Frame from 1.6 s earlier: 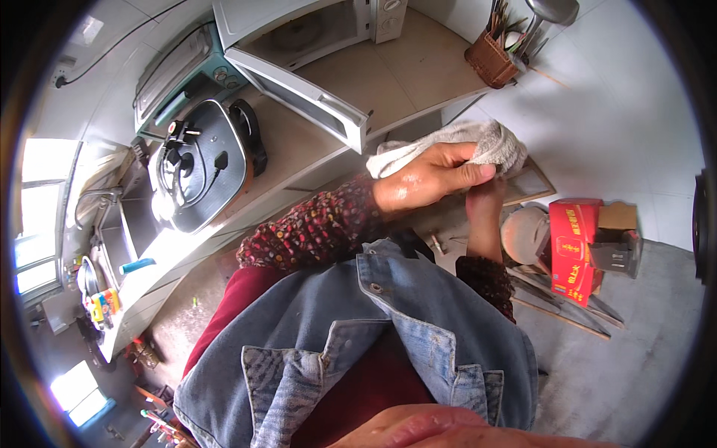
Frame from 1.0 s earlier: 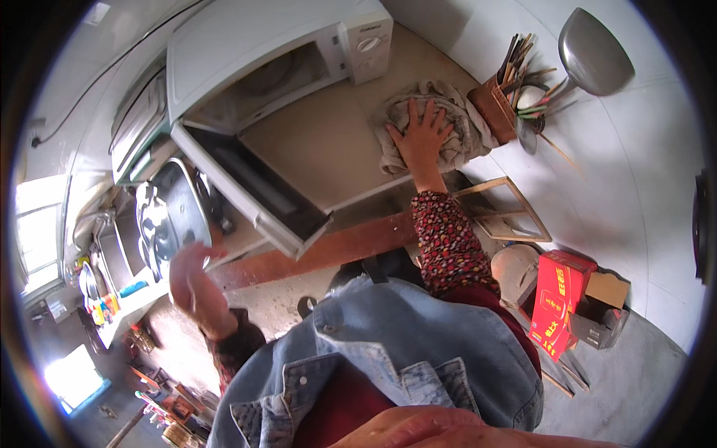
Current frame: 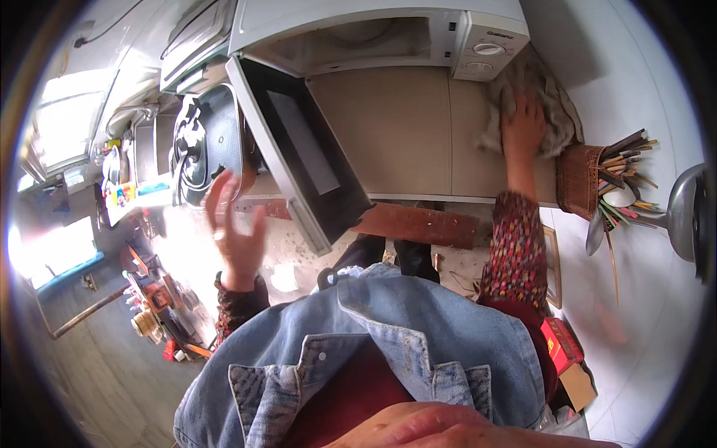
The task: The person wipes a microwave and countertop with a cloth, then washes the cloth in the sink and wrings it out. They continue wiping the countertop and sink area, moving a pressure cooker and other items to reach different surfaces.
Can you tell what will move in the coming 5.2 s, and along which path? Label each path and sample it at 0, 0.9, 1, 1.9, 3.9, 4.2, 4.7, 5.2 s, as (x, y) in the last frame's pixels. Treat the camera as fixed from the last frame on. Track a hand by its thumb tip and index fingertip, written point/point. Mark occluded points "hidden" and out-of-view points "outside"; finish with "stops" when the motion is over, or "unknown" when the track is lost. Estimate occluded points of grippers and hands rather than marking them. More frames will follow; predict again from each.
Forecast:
gray-white cleaning cloth: (536, 110) (520, 142) (521, 142) (481, 19) (385, 42) (452, 81) (393, 28) (379, 66)
white microwave door with dark window: (300, 151) (333, 58) (335, 57) (325, 56) stops
left hand: (256, 206)/(250, 183) (434, 26)/outside (437, 26)/outside (266, 206)/(258, 185) unknown
right hand: (506, 111)/(516, 88) (496, 148)/(510, 128) (495, 147)/(509, 127) (482, 10)/outside (394, 46)/(400, 14) (537, 64)/(538, 40) (375, 40)/(378, 14) (396, 39)/(393, 17)

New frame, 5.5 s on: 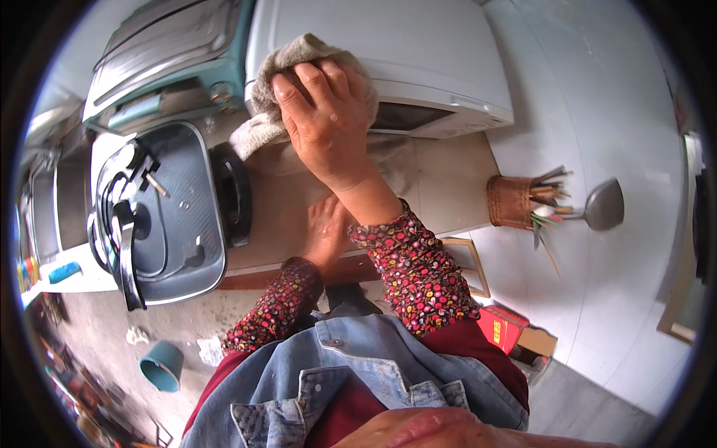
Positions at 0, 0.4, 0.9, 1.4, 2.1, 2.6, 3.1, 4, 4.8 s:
gray-white cleaning cloth: (294, 84) (425, 125) (338, 111) (398, 67) (321, 98) (298, 128) (288, 145) (367, 133) (392, 158)
left hand: (345, 224)/(346, 194) (349, 219)/(352, 190) (347, 220)/(348, 193) (358, 225)/(357, 194) (356, 215)/(355, 188) (361, 211)/(359, 184) (361, 217)/(358, 189) (348, 216)/(350, 188) (342, 214)/(346, 186)
right hand: (294, 97)/(286, 74) (477, 65)/(477, 62) (386, 27)/(372, 11) outside (276, 58)/(240, 54) (291, 72)/(253, 74) (270, 103)/(249, 102) (410, 109)/(395, 99) (419, 149)/(417, 137)

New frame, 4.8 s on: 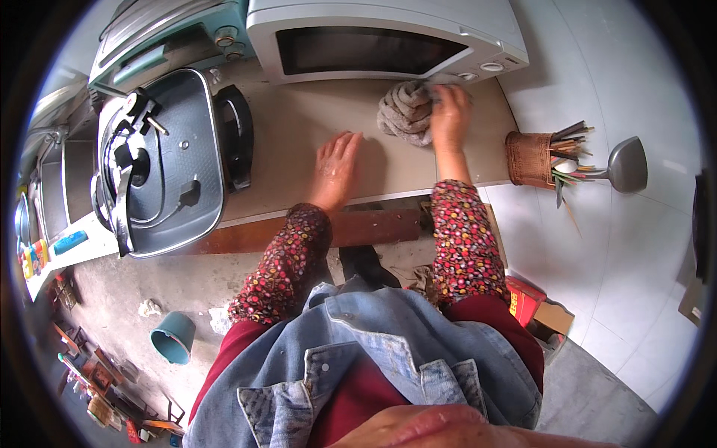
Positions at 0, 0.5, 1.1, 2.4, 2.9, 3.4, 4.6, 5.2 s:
gray-white cleaning cloth: (410, 110) (352, 97) (361, 104) (491, 98) (450, 105) (428, 111) (353, 119) (206, 137)
right hand: (439, 102)/(436, 89) (296, 95)/(285, 92) (394, 82)/(411, 76) (521, 71)/(527, 64) (479, 74)/(496, 69) (466, 79)/(469, 79) (376, 83)/(387, 79) (301, 55)/(307, 48)

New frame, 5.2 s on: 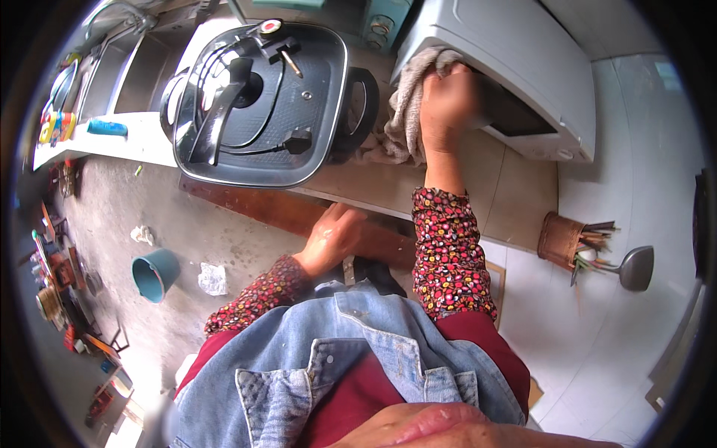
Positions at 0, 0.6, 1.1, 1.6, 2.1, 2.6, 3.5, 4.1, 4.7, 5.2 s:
gray-white cleaning cloth: (409, 106) (427, 166) (427, 166) (427, 166) (427, 166) (427, 166) (427, 166) (427, 166) (426, 164) (541, 72)
black and orange electric pan with glass lid: (260, 103) (260, 103) (271, 103) (266, 114) (465, 44) (586, 76) (618, 92) (650, 138) stops
left hand: (357, 229)/(363, 216) (182, 156)/(179, 151) (197, 96)/(197, 90) (149, 104)/(152, 125) outside outside outside outside (377, 169)/(374, 151) (363, 171)/(360, 152)
right hand: (431, 76)/(439, 73) (445, 123)/(447, 115) (385, 94)/(380, 110) (416, 114)/(405, 131) (627, 81)/(617, 88) (651, 116)/(651, 132) (644, 111)/(640, 112) (661, 142)/(655, 137) (460, 187)/(477, 180) (597, 57)/(613, 26)

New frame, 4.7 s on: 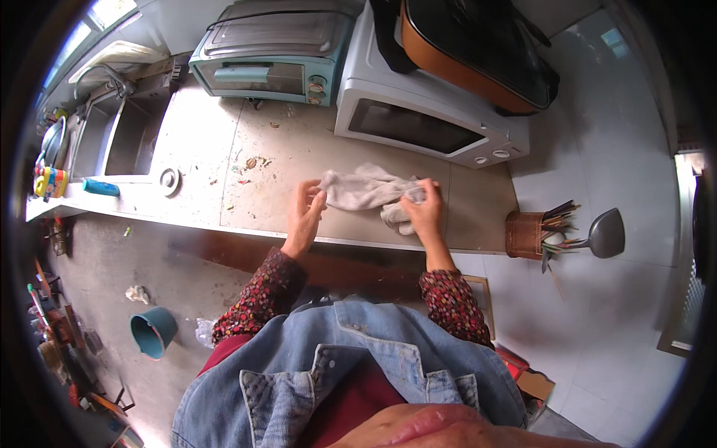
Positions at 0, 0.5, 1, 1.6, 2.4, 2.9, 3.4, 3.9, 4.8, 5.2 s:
gray-white cleaning cloth: (372, 193) (379, 60) (390, 77) (475, 118) (501, 123) (476, 112) (517, 114) (504, 112) (527, 116) (420, 53)
black and orange electric pan with glass lid: (470, 50) (470, 50) (470, 50) (445, 37) (470, 56) (477, 63) (471, 60) (472, 56) (471, 51) (482, 44)
left hand: (324, 194)/(320, 183) (315, 202)/(309, 187) (324, 112)/(320, 104) outside/(395, 11) outside/(385, 6) (368, 2)/(372, 10) outside/(374, 5) (359, 0)/(368, 7) (368, 2)/(375, 8) (387, 9)/(389, 22)
right hand: (403, 198)/(415, 187) (427, 26)/outside (431, 68)/(414, 61) (514, 117)/(501, 98) (527, 121)/(537, 110) (399, 80)/(409, 65) (505, 108)/(526, 107) (499, 102)/(520, 102) (531, 101)/(545, 106) (404, 64)/(413, 43)

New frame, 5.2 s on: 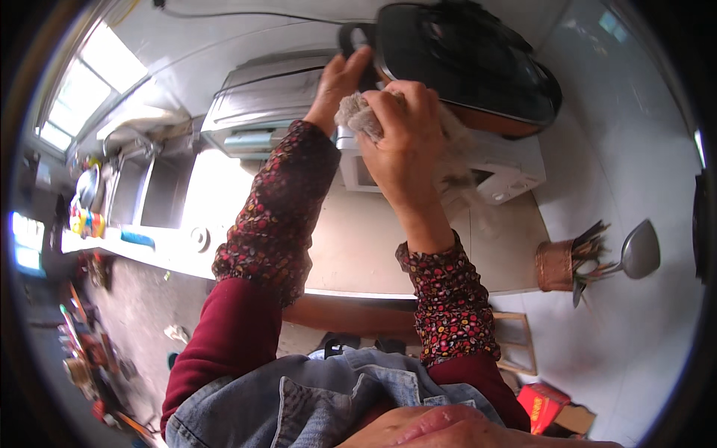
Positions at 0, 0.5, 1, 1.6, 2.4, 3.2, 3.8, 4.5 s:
gray-white cleaning cloth: (370, 118) (319, 158) (365, 75) (350, 89) (334, 94) (376, 232) (491, 256) (341, 236)
black and orange electric pan with glass lid: (465, 67) (372, 58) (435, 55) (456, 61) (462, 62) (489, 70) stops
left hand: (360, 49)/(368, 61) (312, 169)/(316, 145) (360, 43)/(371, 39) (359, 77)/(359, 68) (366, 105)/(356, 99) (384, 255)/(384, 232) (367, 259)/(376, 248) (275, 328)/(277, 321)
right hand: (378, 117)/(377, 94) (380, 71)/(387, 49) (433, 66)/(435, 52) (434, 67)/(431, 53) (427, 62)/(425, 50) (410, 158)/(409, 135) (526, 236)/(529, 232) (346, 242)/(352, 228)

